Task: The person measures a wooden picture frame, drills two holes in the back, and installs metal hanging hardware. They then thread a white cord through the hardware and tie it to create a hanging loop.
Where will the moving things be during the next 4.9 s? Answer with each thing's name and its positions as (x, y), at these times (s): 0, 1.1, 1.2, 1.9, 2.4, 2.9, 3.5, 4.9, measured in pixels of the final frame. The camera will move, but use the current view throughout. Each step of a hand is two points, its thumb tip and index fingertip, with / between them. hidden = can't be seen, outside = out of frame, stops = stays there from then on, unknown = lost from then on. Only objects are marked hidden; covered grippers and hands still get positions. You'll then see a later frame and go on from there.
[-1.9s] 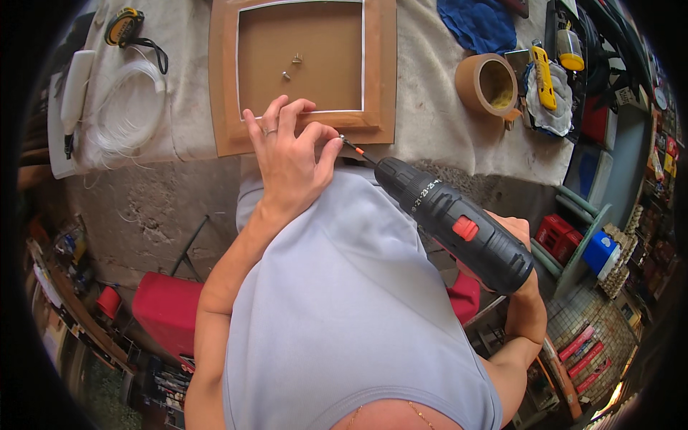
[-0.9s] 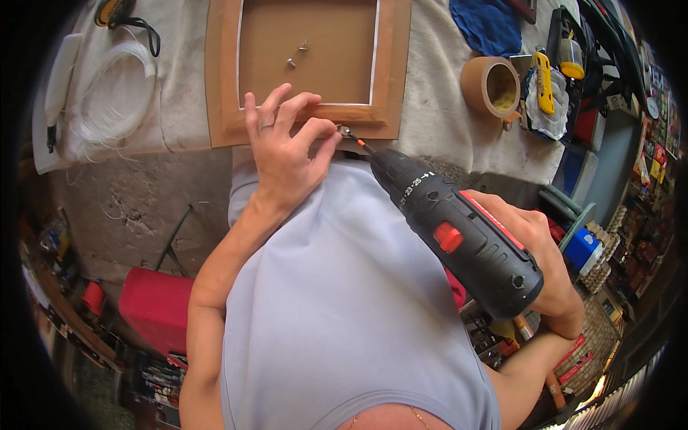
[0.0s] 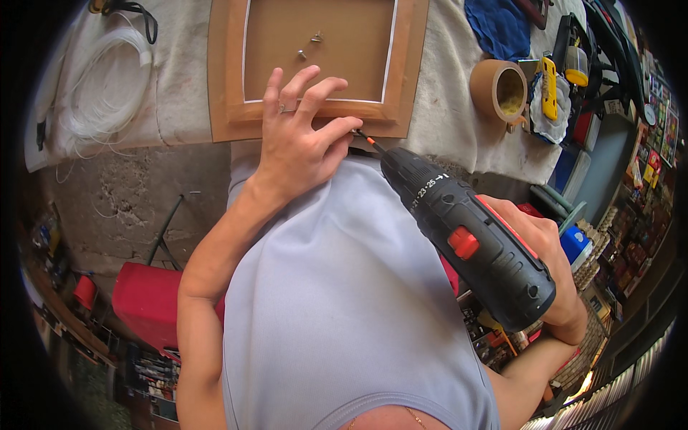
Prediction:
black and red cordless drill: (469, 234) (472, 235) (470, 235) (470, 237) (466, 234) (461, 230) (448, 241) (548, 148)
left hand: (344, 136)/(351, 127) (349, 121)/(371, 114) (352, 120)/(373, 113) (345, 126)/(355, 124) (343, 124)/(348, 119) (344, 120)/(348, 117) (342, 125)/(350, 124) (309, 40)/(306, 28)
right hand: (474, 275)/(471, 203) (471, 270)/(470, 204) (468, 270)/(469, 203) (470, 267)/(470, 203) (470, 260)/(469, 201) (470, 253)/(467, 197) (465, 268)/(462, 197) (491, 125)/(499, 117)

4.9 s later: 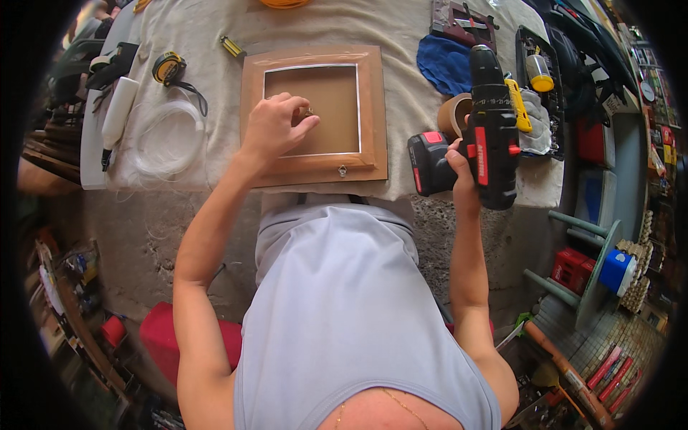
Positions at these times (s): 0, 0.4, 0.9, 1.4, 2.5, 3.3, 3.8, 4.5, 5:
black and red cordless drill: (491, 140) (486, 140) (488, 139) (488, 139) (488, 139) (484, 142) (478, 102) (433, 75) (433, 34)
small metal ring hanger: (301, 125) (301, 125) (301, 122) (302, 118) hidden (331, 56) (336, 56) stops
small metal screw: hidden (293, 95) (280, 103) (289, 112) hidden (330, 55) (336, 56) (343, 57) (343, 55)
left hand: (307, 117)/(304, 109) (290, 101)/(289, 96) (276, 108)/(278, 100) (284, 120)/(283, 109) (322, 119)/(325, 107) (325, 55)/(325, 53) (331, 57)/(328, 55) stops
right hand: (450, 149)/(456, 140) (442, 168)/(466, 151) (308, 130)/(301, 123) (302, 130)/(305, 121) (330, 112)/(332, 106) (422, 196)/(452, 167) (459, 167)/(468, 130) (443, 135)/(437, 107) (464, 71)/(446, 43)

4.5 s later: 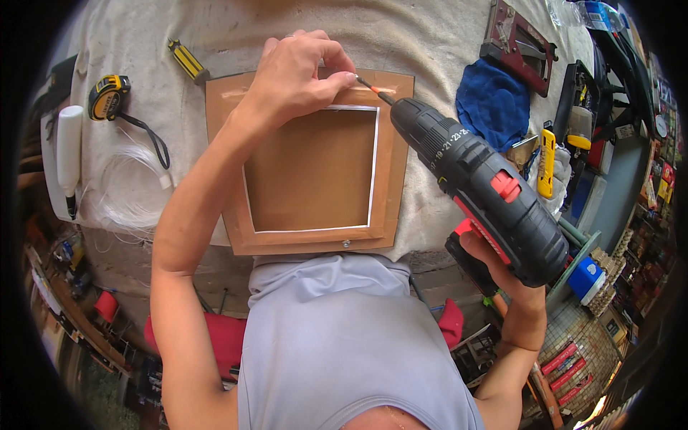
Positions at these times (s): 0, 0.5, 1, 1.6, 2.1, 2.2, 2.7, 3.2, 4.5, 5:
black and red cordless drill: (486, 191) (511, 125) (523, 89) (526, 96) (523, 94) (519, 95) (477, 82) (533, 39) (466, 85) (466, 85)
coil of white cord: (133, 187) (133, 187) (133, 187) (133, 187) (133, 187) (133, 187) (133, 187) (133, 187) (89, 290) hidden
small metal ring hanger: (356, 76) (349, 80) (341, 82) (327, 81) (324, 78) (322, 78) (322, 85) hidden hidden hidden
left hand: (345, 76)/(341, 70) (347, 77)/(335, 73) (355, 80)/(334, 80) (359, 89)/(338, 76) (357, 86)/(346, 70) (353, 85)/(344, 69) (351, 85)/(333, 73) (353, 81)/(351, 74) (56, 310)/(52, 297) unknown
right hand: (466, 244)/(473, 217) (523, 198)/(522, 149) (543, 169)/(538, 116) (544, 171)/(543, 130) (544, 177)/(546, 133) (554, 165)/(546, 129) (534, 116)/(481, 46) (556, 78)/(553, 6) (194, 281)/(159, 242) (146, 305)/(123, 269)

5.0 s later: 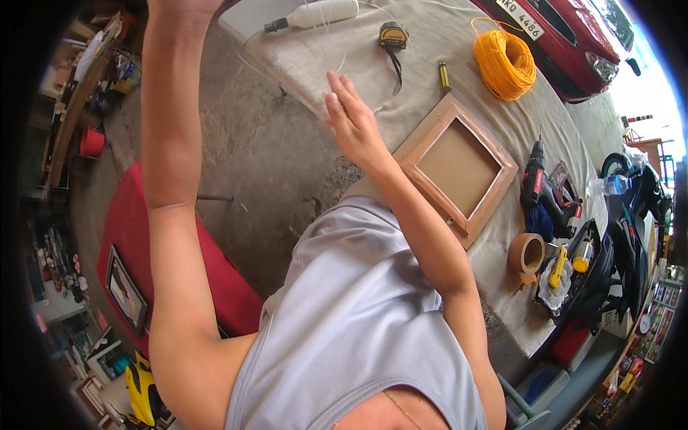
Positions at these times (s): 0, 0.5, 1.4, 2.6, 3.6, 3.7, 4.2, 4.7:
coil of white cord: hidden hidden (406, 49) (443, 49) (503, 70) (501, 74) (494, 78) (488, 84)
right hand: (330, 97)/(334, 75) (506, 177)/(471, 168) (536, 306)/(527, 303) (522, 329)/(514, 330) (538, 164)/(530, 159) (546, 184)/(538, 177) (492, 219)/(501, 221) (511, 210)/(499, 209)

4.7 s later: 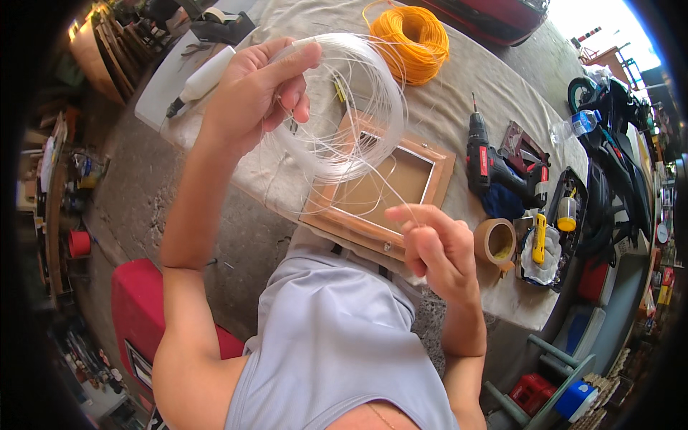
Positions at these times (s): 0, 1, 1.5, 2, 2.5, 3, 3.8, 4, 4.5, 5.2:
coil of white cord: (338, 107) (351, 73) (360, 72) (377, 82) (308, 55) (287, 70) (267, 89) (260, 85) (276, 85) (245, 76)
left hand: (316, 44)/(311, 64) (315, 9)/(319, 33) (339, 12)/(339, 29) (358, 33)/(354, 51) (197, 37)/(217, 40) (196, 42)/(220, 46) (179, 74)/(196, 77) (187, 58)/(203, 65) (189, 56)/(203, 62) (191, 43)/(202, 52)
right hand: (412, 248)/(398, 249) (332, 298)/(328, 279) (434, 201)/(385, 193) (418, 170)/(397, 199) (494, 307)/(476, 314) (492, 252)/(457, 267) (531, 288)/(498, 304) (520, 295)/(493, 302) (531, 332)/(505, 348) (512, 307)/(496, 316)

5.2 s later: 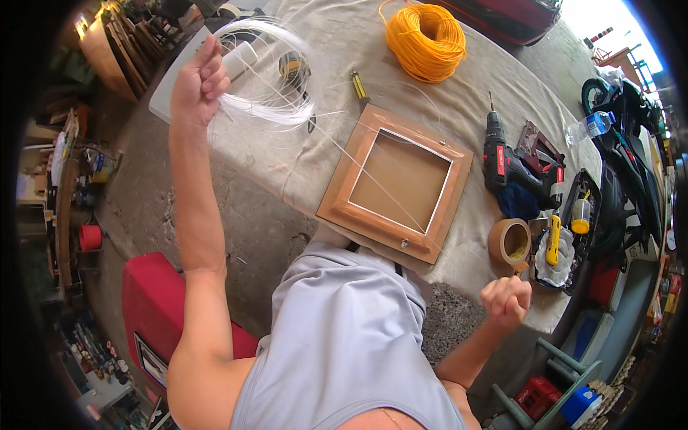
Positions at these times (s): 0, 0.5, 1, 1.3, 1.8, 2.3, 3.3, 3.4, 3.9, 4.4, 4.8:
coil of white cord: (261, 72) (259, 74) (267, 77) (252, 81) (264, 77) (223, 46) (167, 73) (161, 79) (207, 122) (245, 110) (245, 110)
left hand: (206, 40)/(217, 49) (204, 45)/(215, 53) (205, 44)/(213, 53) (201, 48)/(208, 58) (203, 47)/(210, 56) (172, 17)/(175, 24) (117, 54)/(121, 60) (109, 64)/(114, 72) (201, 85)/(199, 96) (370, 112)/(389, 67) (304, 135)/(314, 167)
right hand: (527, 306)/(510, 315) (557, 313)/(538, 325) (573, 314)/(551, 325) (566, 317)/(550, 319) (538, 329)/(527, 330) (437, 336)/(436, 332) (604, 312)/(590, 324) (609, 316)/(601, 323) (628, 310)/(620, 312) (503, 234)/(484, 257) (619, 142)/(596, 129)

